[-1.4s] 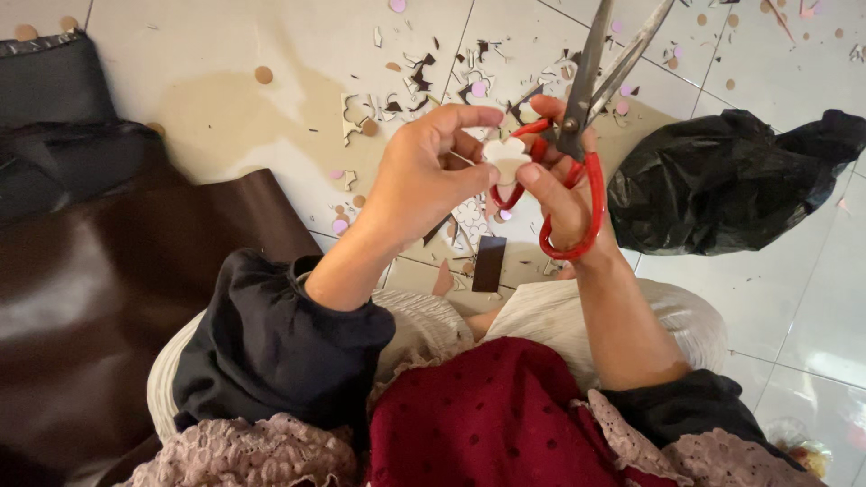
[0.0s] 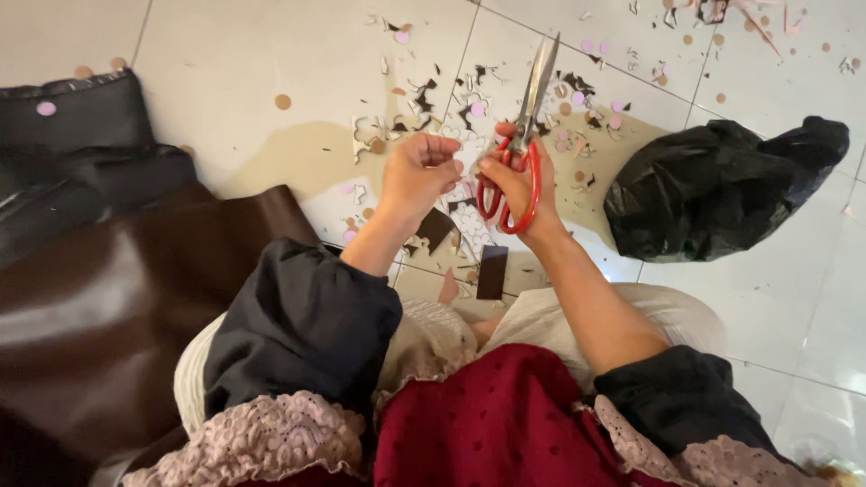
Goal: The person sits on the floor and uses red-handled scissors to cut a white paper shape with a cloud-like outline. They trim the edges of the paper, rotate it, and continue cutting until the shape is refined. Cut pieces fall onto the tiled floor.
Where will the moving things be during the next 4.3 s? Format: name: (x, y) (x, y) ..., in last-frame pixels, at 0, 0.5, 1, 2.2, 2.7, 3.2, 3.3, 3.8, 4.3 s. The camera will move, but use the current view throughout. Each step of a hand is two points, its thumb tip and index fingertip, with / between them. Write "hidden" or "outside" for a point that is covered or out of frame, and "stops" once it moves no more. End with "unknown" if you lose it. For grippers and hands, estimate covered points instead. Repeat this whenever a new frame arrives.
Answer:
red-handled scissors: (521, 146) (532, 132) (531, 134) (479, 184) (486, 207) (470, 154) (493, 155) (602, 151) (590, 166)
white cloud-shaped paper cutout: (467, 161) (470, 148) (452, 116) (432, 124) (451, 173) (382, 142) (383, 135) (502, 144) (527, 178)
left hand: (467, 157)/(461, 141) (463, 139)/(463, 131) (451, 118)/(450, 103) (451, 110)/(469, 74) (476, 167)/(493, 147) (410, 147)/(409, 103) (404, 140)/(400, 100) (481, 147)/(503, 110) (518, 174)/(519, 155)
right hand: (481, 157)/(499, 124) (489, 145)/(509, 109) (500, 159)/(507, 125) (459, 208)/(482, 135) (458, 234)/(498, 210) (441, 219)/(459, 175) (466, 218)/(481, 161) (547, 198)/(557, 162) (539, 196)/(546, 171)

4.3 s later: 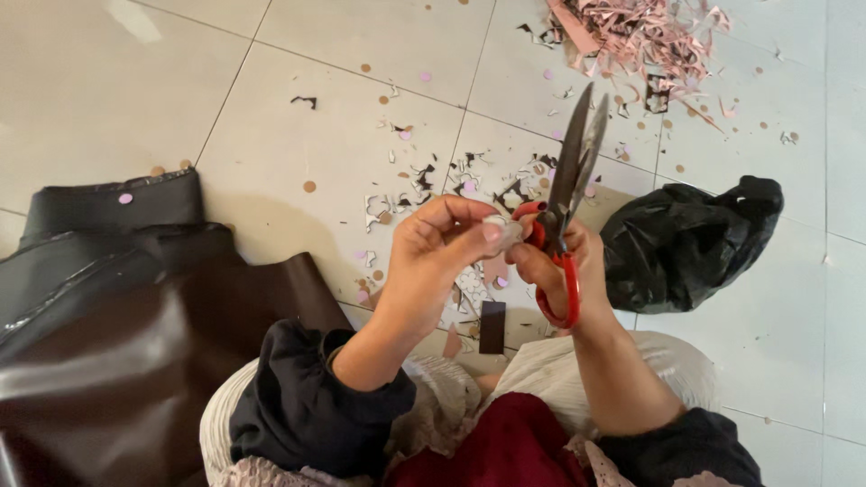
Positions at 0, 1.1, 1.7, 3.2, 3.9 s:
red-handled scissors: (555, 223) (505, 238) (505, 243) (510, 239) (524, 229)
white cloud-shaped paper cutout: (502, 234) (394, 166) (393, 169) (402, 156) (399, 156)
left hand: (490, 228)/(490, 215) (408, 171)/(398, 140) (409, 179)/(400, 146) (400, 177)/(389, 135) (401, 172)/(388, 143)
right hand: (517, 250)/(521, 230) (483, 276)/(510, 250) (484, 281)/(516, 259) (499, 285)/(507, 260) (514, 282)/(522, 257)

